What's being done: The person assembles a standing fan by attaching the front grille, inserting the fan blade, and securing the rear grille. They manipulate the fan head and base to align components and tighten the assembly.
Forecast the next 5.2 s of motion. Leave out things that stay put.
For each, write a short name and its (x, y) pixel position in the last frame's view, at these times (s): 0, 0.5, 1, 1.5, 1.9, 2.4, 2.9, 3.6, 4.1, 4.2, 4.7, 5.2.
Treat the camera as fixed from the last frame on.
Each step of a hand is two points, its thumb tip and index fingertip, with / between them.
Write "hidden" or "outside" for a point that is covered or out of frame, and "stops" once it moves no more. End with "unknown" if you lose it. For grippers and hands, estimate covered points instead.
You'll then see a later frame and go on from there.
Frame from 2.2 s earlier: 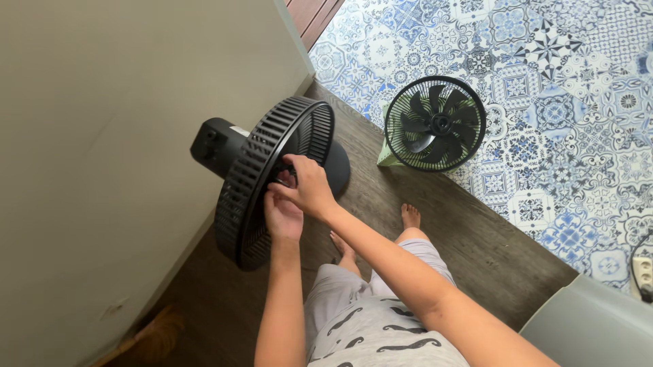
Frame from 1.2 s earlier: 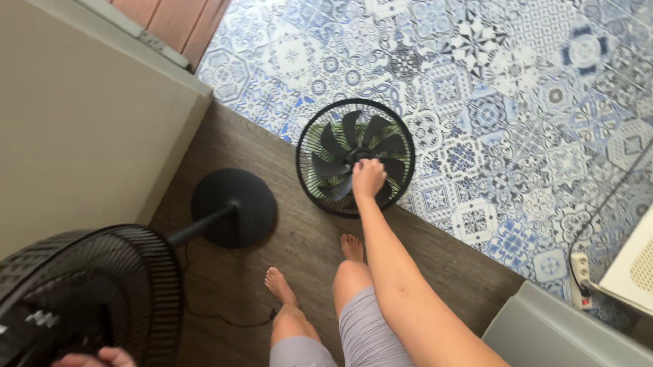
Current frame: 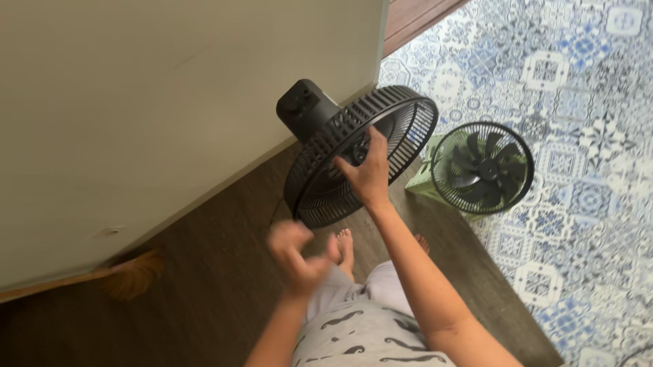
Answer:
black rear fan grille on fan head: (359, 153) (362, 159) (370, 165) (373, 164) (375, 165) (375, 165) (382, 165) (369, 162) (373, 162) stops
black grille lock nut: (357, 151) (366, 162) (366, 168) (368, 167) (370, 163) (370, 163) (370, 160) (368, 167) (374, 173) (374, 173) (370, 175) hidden
left hand: (337, 234)/(304, 223) (316, 187)/(301, 164) (317, 179)/(306, 159) (329, 188)/(313, 161) (349, 171)/(334, 149) (358, 165)/(343, 150) (355, 177)/(338, 140) (312, 202)/(293, 183) (323, 208)/(299, 187) (324, 209)/(300, 188) (329, 209)/(302, 190) (332, 206)/(305, 189)
right hand: (339, 158)/(371, 127) (346, 171)/(381, 139) (347, 178)/(385, 151) (348, 176)/(386, 151) (350, 172)/(390, 150) (349, 173)/(388, 150) (350, 167)/(385, 144) (356, 177)/(378, 152) (357, 175)/(375, 157) (356, 174)/(374, 157) (356, 174)/(372, 159) (363, 172)/(374, 156)

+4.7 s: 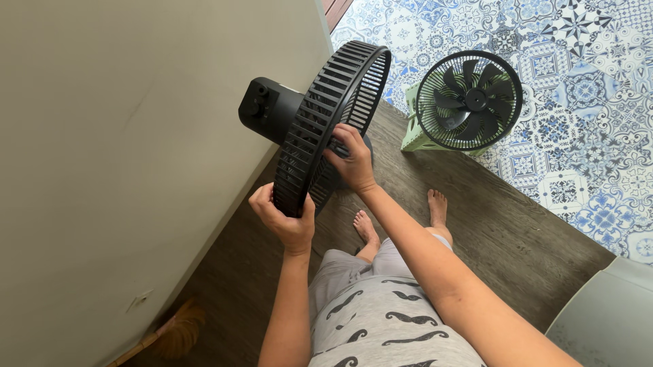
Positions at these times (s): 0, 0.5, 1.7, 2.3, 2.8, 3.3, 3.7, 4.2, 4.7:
right hand: (324, 149)/(332, 129) (329, 144)/(334, 125) (332, 137)/(339, 118) (338, 123)/(337, 141) (329, 137)/(334, 131) (335, 136)/(343, 118) (332, 137)/(343, 118) (328, 135)/(340, 122) (326, 146)/(335, 115)

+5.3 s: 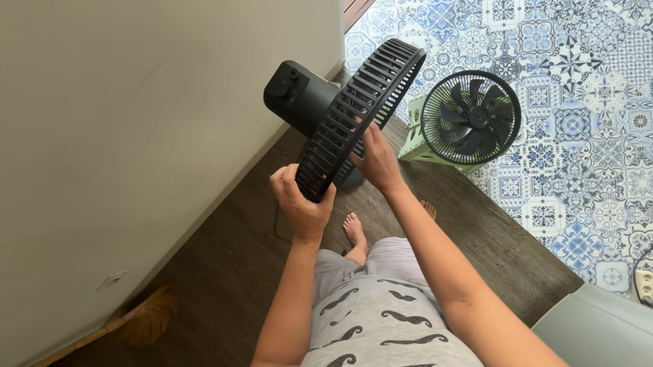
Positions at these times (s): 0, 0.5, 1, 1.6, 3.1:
left hand: (332, 179)/(299, 164) (332, 179)/(300, 165) (332, 180)/(303, 163) (330, 181)/(304, 158) (336, 186)/(314, 161)
right hand: (347, 149)/(361, 117) (347, 144)/(356, 119) (343, 137)/(355, 116) (351, 138)/(347, 127) (357, 142)/(353, 133)

